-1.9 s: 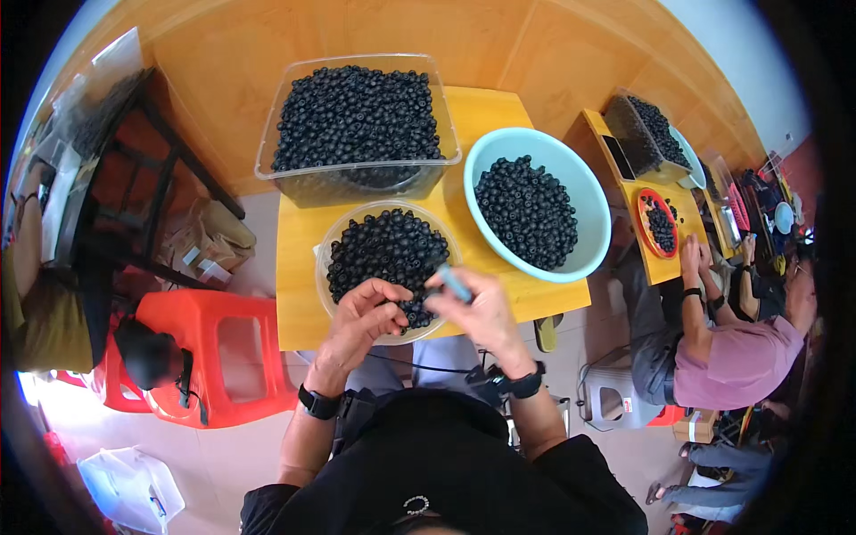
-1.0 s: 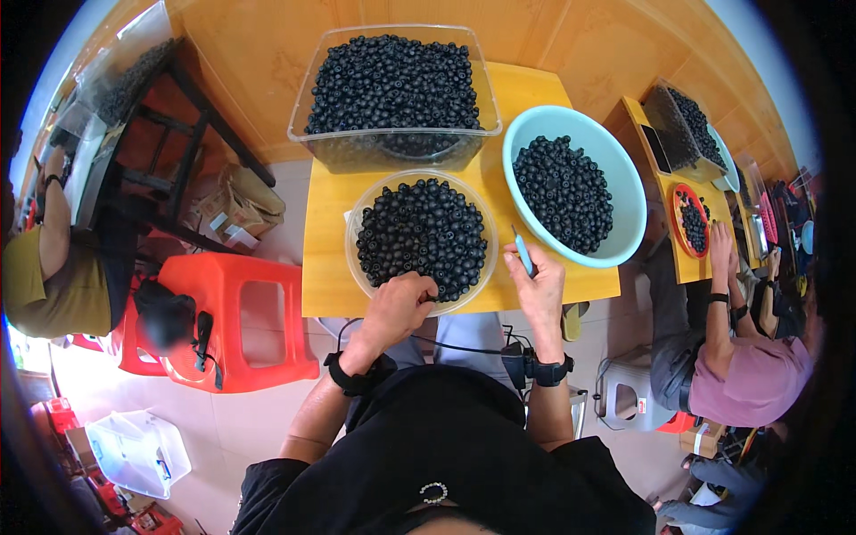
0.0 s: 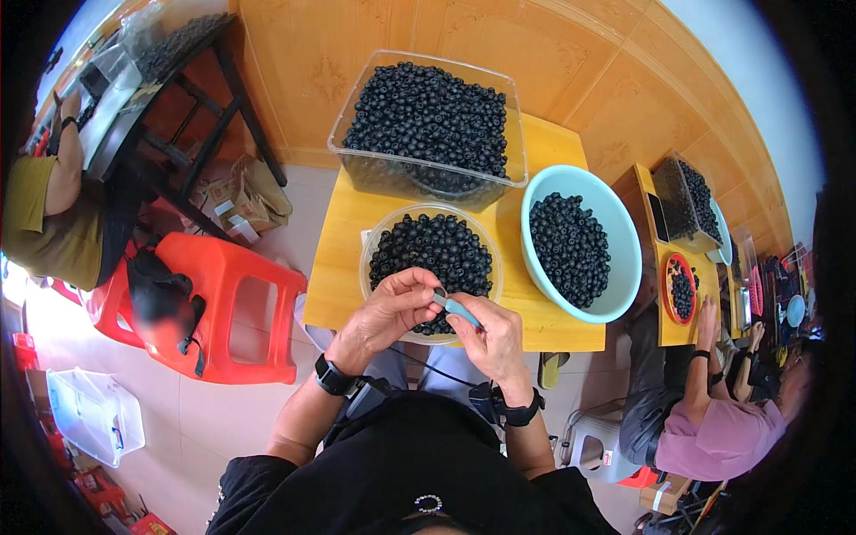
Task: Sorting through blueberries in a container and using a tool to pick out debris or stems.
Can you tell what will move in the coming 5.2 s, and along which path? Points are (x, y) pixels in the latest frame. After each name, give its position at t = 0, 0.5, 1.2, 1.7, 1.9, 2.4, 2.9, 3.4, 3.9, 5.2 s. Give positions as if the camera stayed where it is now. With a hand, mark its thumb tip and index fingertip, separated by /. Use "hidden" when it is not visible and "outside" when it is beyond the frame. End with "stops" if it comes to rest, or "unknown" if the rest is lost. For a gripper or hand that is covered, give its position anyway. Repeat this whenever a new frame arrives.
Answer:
small light-blue knife: (457, 310) (458, 312) (476, 304) (460, 323) (529, 291) (567, 254) (561, 249) (557, 245) (554, 245) (563, 237)
dark blueberry: (439, 293) (437, 296) (437, 304) (440, 329) (510, 286) hidden hidden hidden hidden hidden
left hand: (427, 291)/(434, 282) (425, 294)/(430, 288) (428, 302)/(430, 288) (433, 322)/(437, 304) (433, 306)/(432, 292) (438, 302)/(444, 276) (437, 298)/(436, 273) (427, 306)/(433, 284) (428, 290)/(416, 250) (424, 400)/(421, 385)
right hand: (449, 317)/(452, 301) (448, 317)/(451, 302) (453, 314)/(459, 294) (437, 340)/(439, 320) (505, 298)/(508, 285) (564, 266)/(577, 252) (559, 265)/(570, 257) (555, 263)/(565, 255) (554, 264)/(564, 253) (563, 253)/(570, 251)

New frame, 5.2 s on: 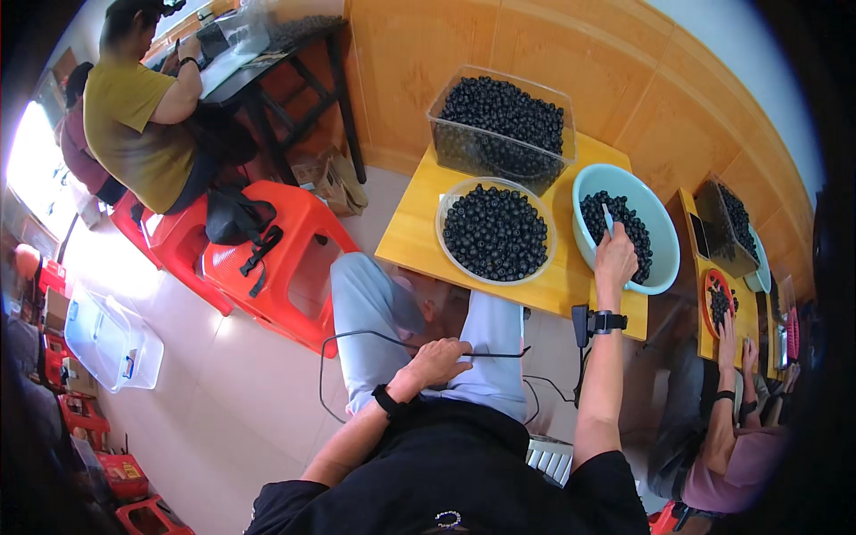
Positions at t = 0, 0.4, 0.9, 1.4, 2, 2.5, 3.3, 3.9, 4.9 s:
left hand: (467, 366)/(467, 353) (470, 371)/(470, 357) (476, 372)/(476, 356) (481, 370)/(481, 355) (476, 372)/(477, 358) (470, 363)/(463, 358) (477, 365)/(474, 360) (440, 345)/(438, 341) (475, 246)/(477, 236)

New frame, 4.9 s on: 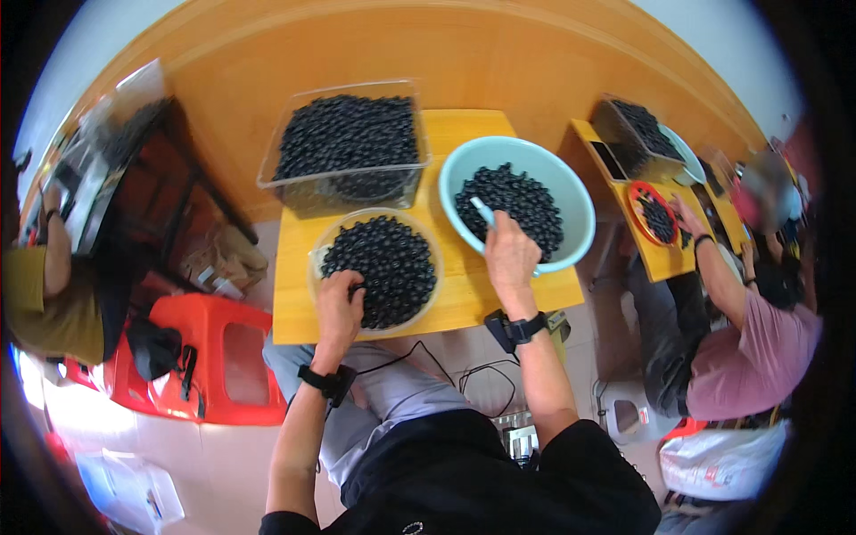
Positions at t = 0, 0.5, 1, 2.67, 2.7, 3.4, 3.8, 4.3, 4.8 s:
small light-blue knife: (484, 211) (476, 210) (467, 207) (471, 289) (473, 287) (392, 311) (392, 310) (411, 295) (396, 301)
dark blueberry: hidden hidden hidden (360, 293) (364, 293) (374, 300) (374, 303) (371, 312) (377, 327)
left hand: (361, 292)/(358, 281) (346, 287)/(345, 278) (339, 285)/(341, 276) (353, 295)/(351, 281) (355, 297)/(355, 282) (365, 303)/(370, 287) (365, 306)/(367, 297) (362, 315)/(362, 308) (375, 328)/(371, 318)
right hand: (495, 226)/(498, 229) (492, 227)/(492, 228) (480, 224)/(484, 224) (456, 295)/(463, 271) (462, 293)/(468, 269) (394, 321)/(389, 299) (394, 320)/(389, 300) (408, 302)/(407, 289) (380, 322)/(380, 321)

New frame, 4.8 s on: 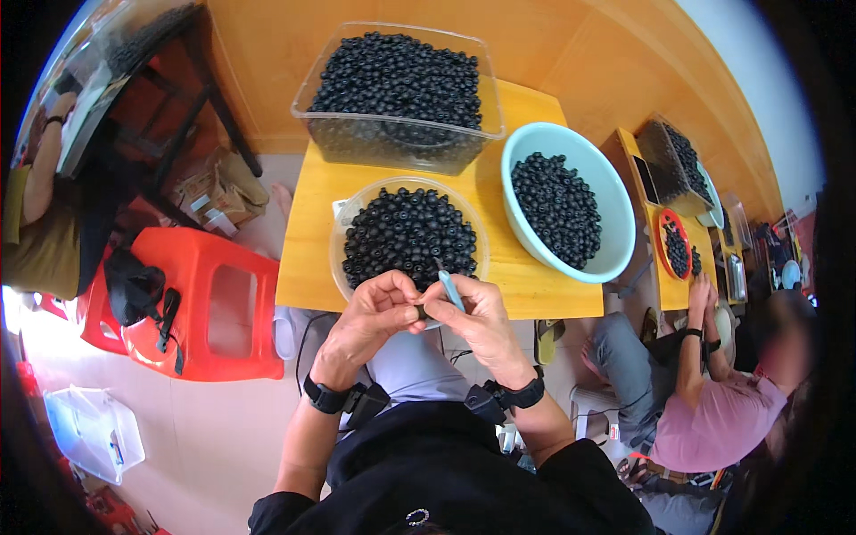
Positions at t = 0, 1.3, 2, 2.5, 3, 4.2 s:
small light-blue knife: (449, 288) (566, 232) (521, 276) (446, 297) (431, 306) (457, 296)
dark blueberry: hidden hidden (408, 281) (400, 288) (412, 287) (411, 301)
left hand: (417, 313)/(413, 299) (415, 295)/(415, 281) (404, 285)/(412, 272) (396, 291)/(400, 275) (402, 290)/(407, 272) (402, 304)/(400, 294)
right hand: (427, 308)/(425, 306) (555, 240)/(560, 233) (509, 280)/(510, 267) (441, 303)/(443, 287) (429, 317)/(433, 295) (438, 310)/(441, 287)

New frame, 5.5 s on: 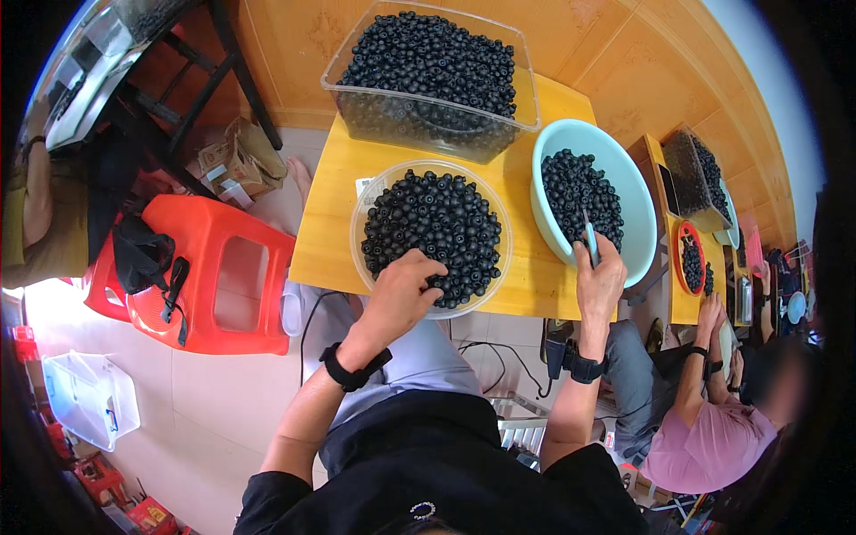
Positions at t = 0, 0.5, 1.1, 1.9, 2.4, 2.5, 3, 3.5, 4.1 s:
small light-blue knife: (591, 241) (599, 251) (448, 306) (484, 273) (465, 297) (468, 297) (592, 244) (602, 225) (608, 232)
dark blueberry: hidden hidden (430, 283) (432, 311) (439, 306) (441, 314) hidden hidden hidden
left hand: (435, 291)/(442, 274) (437, 282)/(439, 274) (420, 284)/(426, 271) (419, 303)/(422, 297) (430, 304)/(427, 290) (435, 311)/(433, 296) (411, 276)/(411, 263) (432, 302)/(438, 290) (440, 296)/(442, 288)
right hand: (583, 246)/(592, 235) (590, 250)/(596, 241) (446, 315)/(450, 298) (483, 278)/(486, 268) (437, 314)/(438, 299) (441, 311)/(443, 300) (568, 248)/(576, 237) (588, 234)/(603, 220) (593, 230)/(602, 224)

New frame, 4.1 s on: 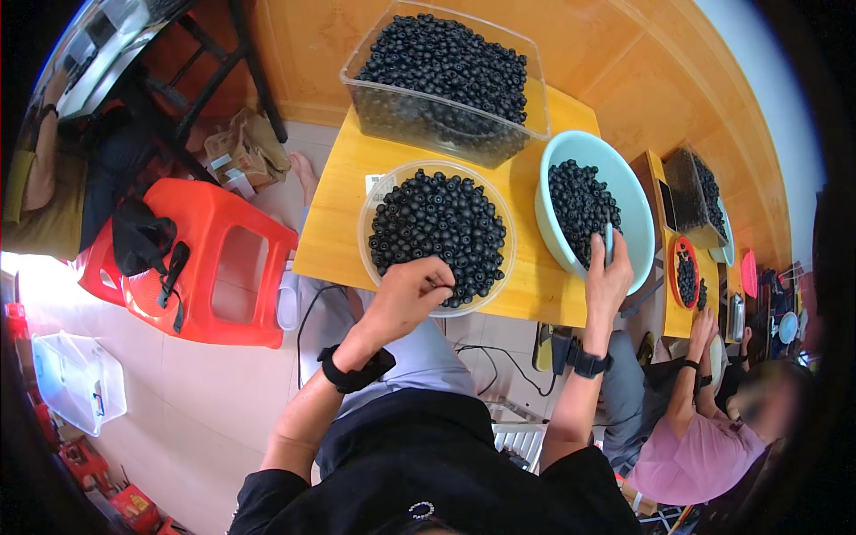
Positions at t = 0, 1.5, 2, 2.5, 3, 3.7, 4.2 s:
small light-blue knife: (609, 241) hidden (477, 281) (465, 308) (596, 243) (595, 242) (475, 294)
dark blueberry: hidden (432, 290) (425, 295) (445, 310) hidden hidden hidden
left hand: (444, 295)/(445, 287) (423, 291)/(422, 284) (415, 297)/(413, 288) (435, 308)/(434, 293) (404, 261)/(405, 253) (459, 275)/(454, 263) (437, 281)/(445, 262)

